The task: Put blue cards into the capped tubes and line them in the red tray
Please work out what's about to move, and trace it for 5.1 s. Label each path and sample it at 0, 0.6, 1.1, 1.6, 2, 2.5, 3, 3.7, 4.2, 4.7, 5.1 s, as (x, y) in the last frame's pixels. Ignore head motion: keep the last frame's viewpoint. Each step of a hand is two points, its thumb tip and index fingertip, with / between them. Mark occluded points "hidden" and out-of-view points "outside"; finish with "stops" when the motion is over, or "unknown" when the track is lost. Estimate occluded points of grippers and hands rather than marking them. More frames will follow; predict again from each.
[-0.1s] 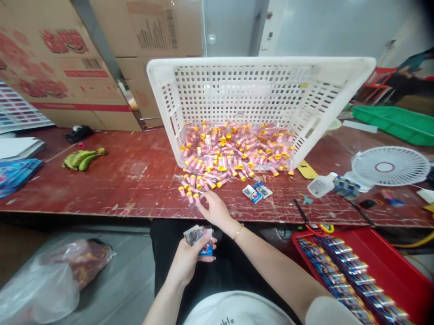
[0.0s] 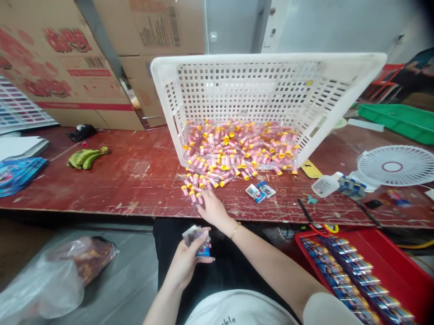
stack of blue cards: (197, 240) (224, 241) (242, 241) (242, 242) (251, 236) (257, 240) (263, 242) (207, 238) (191, 237) (225, 240) (236, 243)
pink tube with yellow cap: (200, 200) (255, 214) (269, 224) (256, 228) (263, 236) (271, 235) (384, 282) hidden hidden hidden hidden
pink tube with yellow cap: (193, 198) (193, 198) (193, 198) (193, 198) (193, 198) (193, 198) (193, 198) (193, 198) (218, 216) (252, 214) (261, 216)
left hand: (209, 233)/(209, 230) (234, 237)/(239, 235) (262, 248)/(255, 246) (263, 242)/(259, 240) (268, 237)/(269, 239) (273, 238)/(275, 242) (281, 244)/(275, 238) (218, 234)/(220, 233) (203, 231)/(205, 231) (239, 240)/(237, 240) (253, 246)/(251, 245)
right hand: (201, 205)/(199, 199) (252, 220)/(253, 206) (276, 230)/(281, 222) (260, 231)/(263, 222) (254, 257)/(265, 229) (285, 236)/(285, 234) (389, 263)/(387, 267) (223, 205)/(221, 203) (216, 215)/(217, 204) (252, 221)/(261, 210) (264, 227)/(272, 215)

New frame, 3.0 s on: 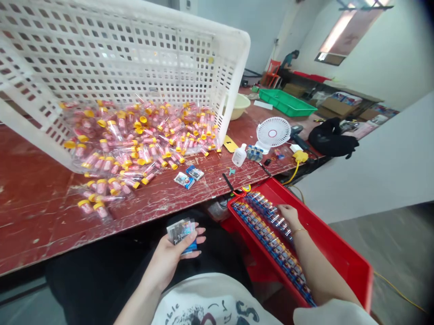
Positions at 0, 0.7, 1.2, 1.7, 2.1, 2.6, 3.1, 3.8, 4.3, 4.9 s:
stack of blue cards: (182, 235) (109, 267) (79, 281) (129, 260) (144, 255) (143, 252) (145, 252) (147, 250) (149, 247) (149, 246)
pink tube with yellow cap: (102, 210) (102, 210) (141, 225) (165, 212) (171, 212) (168, 222) (167, 227) (179, 230) stops
left hand: (197, 230)/(197, 224) (123, 255)/(132, 249) (98, 263)/(109, 257) (144, 252)/(149, 250) (162, 249)/(167, 246) (164, 251)/(161, 245) (162, 244)/(168, 236) (166, 240)/(172, 235) (169, 238)/(174, 233) (169, 237)/(175, 233)
right hand: (278, 202)/(277, 204) (132, 214)/(130, 213) (128, 229)/(130, 214) (151, 225)/(163, 207) (160, 228)/(167, 210) (163, 227)/(161, 215) (158, 235)/(164, 221) (166, 259)/(171, 226) (169, 257)/(174, 224) (171, 255)/(176, 222)

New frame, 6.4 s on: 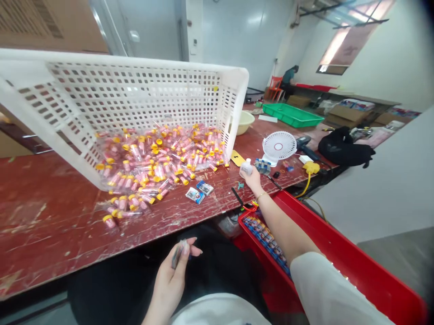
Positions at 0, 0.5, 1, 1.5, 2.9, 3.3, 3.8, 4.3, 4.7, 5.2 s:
stack of blue cards: (179, 254) (183, 258) (196, 255) (194, 256) (183, 260) (158, 273) outside outside outside outside
small white plastic bottle: (242, 183) (234, 200) (222, 220) (221, 222) (257, 196) (185, 212) (63, 240) outside (44, 250) (13, 249)
left hand: (191, 246)/(197, 251) (195, 247)/(203, 239) (199, 255)/(202, 223) (197, 254)/(200, 224) (187, 252)/(185, 232) (157, 265)/(162, 243) (72, 324)/(82, 303) outside outside outside

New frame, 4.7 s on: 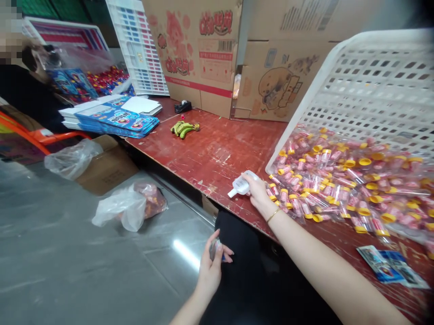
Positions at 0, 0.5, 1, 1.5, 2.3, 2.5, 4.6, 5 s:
small white plastic bottle: (243, 184) (248, 177) (236, 185) (230, 184) (228, 184) (231, 183) hidden hidden
right hand: (242, 173)/(243, 177) (239, 176)/(243, 172) (234, 174)/(235, 178) (228, 175)/(230, 182) (226, 177)/(228, 179) (227, 179)/(230, 178) unknown

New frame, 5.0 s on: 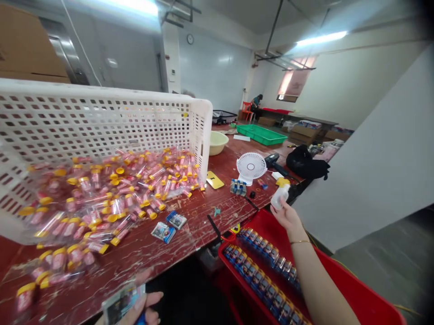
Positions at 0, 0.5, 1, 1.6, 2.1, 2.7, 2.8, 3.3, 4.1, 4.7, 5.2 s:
stack of blue cards: hidden (150, 288) (130, 320) (131, 307) (150, 304) (154, 291) (155, 293) (156, 302) outside outside outside
pink tube with yellow cap: hidden hidden hidden hidden hidden hidden hidden hidden hidden (158, 213) (114, 321)
small black object: (252, 194) (252, 194) (252, 194) (259, 194) (292, 170) (283, 177) (283, 178) (283, 177) hidden hidden hidden
right hand: (278, 199)/(277, 196) (272, 190)/(282, 187) (246, 210)/(249, 206) (252, 195)/(255, 191) (286, 173)/(288, 168) (283, 178)/(280, 175) (282, 179)/(280, 176) (281, 180)/(282, 172) outside (155, 214)/(157, 210) (128, 309)/(130, 308)

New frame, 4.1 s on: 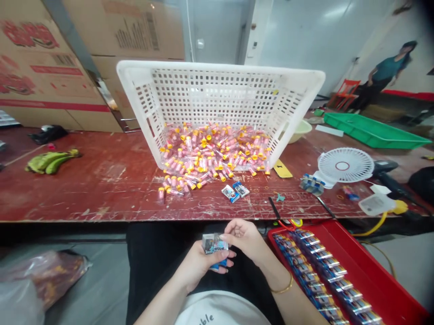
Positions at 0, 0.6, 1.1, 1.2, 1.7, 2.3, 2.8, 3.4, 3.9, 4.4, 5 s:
stack of blue cards: (216, 249) (195, 234) (205, 237) (204, 238) (211, 235) (216, 240) (232, 245) (233, 245) (205, 237) (208, 236) (211, 239)
pink tube with yellow cap: hidden (230, 173) (224, 216) (221, 220) (225, 236) (234, 238) (351, 249) (352, 267) hidden hidden hidden
pink tube with yellow cap: hidden hidden hidden hidden hidden hidden hidden hidden (221, 171) (230, 207) (219, 230)
left hand: (229, 248)/(231, 248) (208, 232)/(205, 234) (218, 241)/(212, 237) (219, 242)/(213, 237) (224, 230)/(230, 238) (234, 243)/(233, 240) (246, 243)/(244, 236) (246, 245)/(244, 239) (217, 233)/(218, 235) (223, 241)/(218, 237) (224, 231)/(226, 231)
right hand: (220, 237)/(227, 234) (229, 173)/(230, 171) (232, 215)/(233, 214) (228, 214)/(231, 214) (216, 259)/(226, 227) (228, 256)/(236, 232) (358, 245)/(356, 250) (343, 254)/(350, 255) (221, 178)/(220, 175) (237, 202)/(239, 195) (222, 238)/(222, 220)

